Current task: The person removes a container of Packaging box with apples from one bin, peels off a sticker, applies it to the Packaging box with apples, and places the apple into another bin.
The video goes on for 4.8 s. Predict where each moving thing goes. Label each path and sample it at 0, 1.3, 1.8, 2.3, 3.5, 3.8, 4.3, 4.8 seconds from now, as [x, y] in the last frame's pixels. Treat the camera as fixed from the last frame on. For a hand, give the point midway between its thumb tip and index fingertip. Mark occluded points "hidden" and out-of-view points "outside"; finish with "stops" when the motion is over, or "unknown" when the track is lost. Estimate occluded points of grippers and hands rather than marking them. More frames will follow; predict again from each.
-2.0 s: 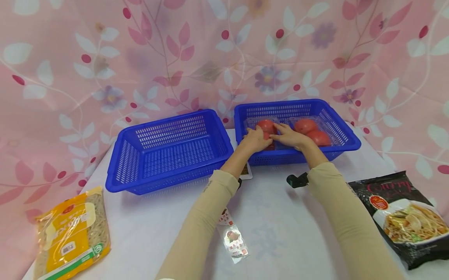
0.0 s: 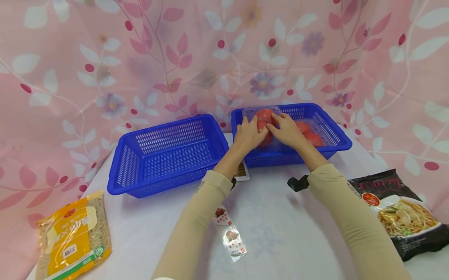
clear plastic box of red apples: [264, 126] [260, 124] [253, 126] [249, 130] [252, 154] [254, 163] [258, 174] [260, 183]
left hand: [260, 120] [256, 118] [248, 120] [244, 126] [249, 160] [251, 169] [255, 183] [257, 193]

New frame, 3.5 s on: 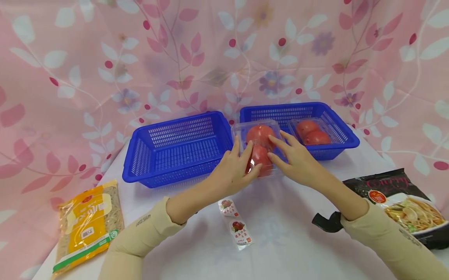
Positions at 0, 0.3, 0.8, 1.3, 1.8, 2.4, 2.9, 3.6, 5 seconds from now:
clear plastic box of red apples: [260, 148] [261, 157] [264, 166] [267, 176] [266, 183] [267, 186] [267, 189] [269, 193] [268, 196]
left hand: [256, 154] [258, 162] [262, 175] [264, 184] [261, 192] [262, 195] [262, 197] [263, 205] [244, 200]

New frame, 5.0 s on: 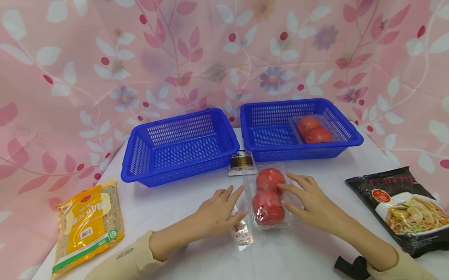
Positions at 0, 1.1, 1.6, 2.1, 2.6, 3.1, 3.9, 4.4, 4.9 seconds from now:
sticker backing strip: [240, 229] [237, 226] [239, 230] [240, 225] [235, 214] [219, 193] [223, 188] [236, 207] [244, 211]
apple label sticker: hidden [233, 213] [232, 213] [233, 210] [228, 203] [213, 186] [219, 183] [235, 201] [241, 203]
left hand: [244, 200] [234, 215] [231, 214] [233, 209] [228, 200] [212, 183] [219, 181] [241, 198] [246, 196]
right hand: [278, 196] [277, 198] [277, 200] [277, 200] [275, 200] [274, 198] [263, 193] [246, 197] [246, 201]

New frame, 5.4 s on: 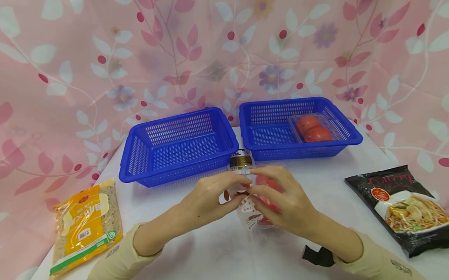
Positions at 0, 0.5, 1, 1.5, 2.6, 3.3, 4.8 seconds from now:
sticker backing strip: [248, 208] [245, 216] [252, 208] [254, 204] [242, 217] [228, 221] [233, 225]
apple label sticker: [245, 202] [247, 204] [250, 198] [251, 195] [253, 199] [253, 196] [255, 187]
left hand: [246, 193] [247, 191] [248, 192] [246, 191] [228, 200] [222, 202] [238, 194]
right hand: [249, 196] [249, 190] [249, 189] [253, 188] [255, 191] [256, 191] [259, 181]

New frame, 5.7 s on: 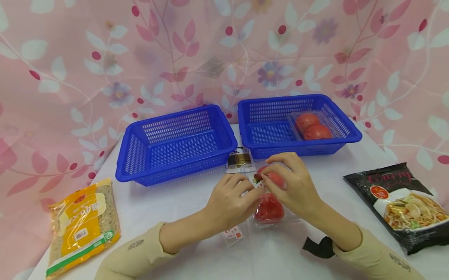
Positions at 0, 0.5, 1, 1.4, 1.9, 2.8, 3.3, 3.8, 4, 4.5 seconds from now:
apple label sticker: [261, 183] [264, 183] [269, 181] [272, 182] stops
left hand: [260, 193] [261, 193] [262, 191] [265, 191] [267, 191] [266, 194] [267, 201] stops
right hand: [262, 177] [265, 176] [271, 172] [272, 173] [272, 174] [271, 175] [272, 178] [273, 183] [274, 184] [276, 192]

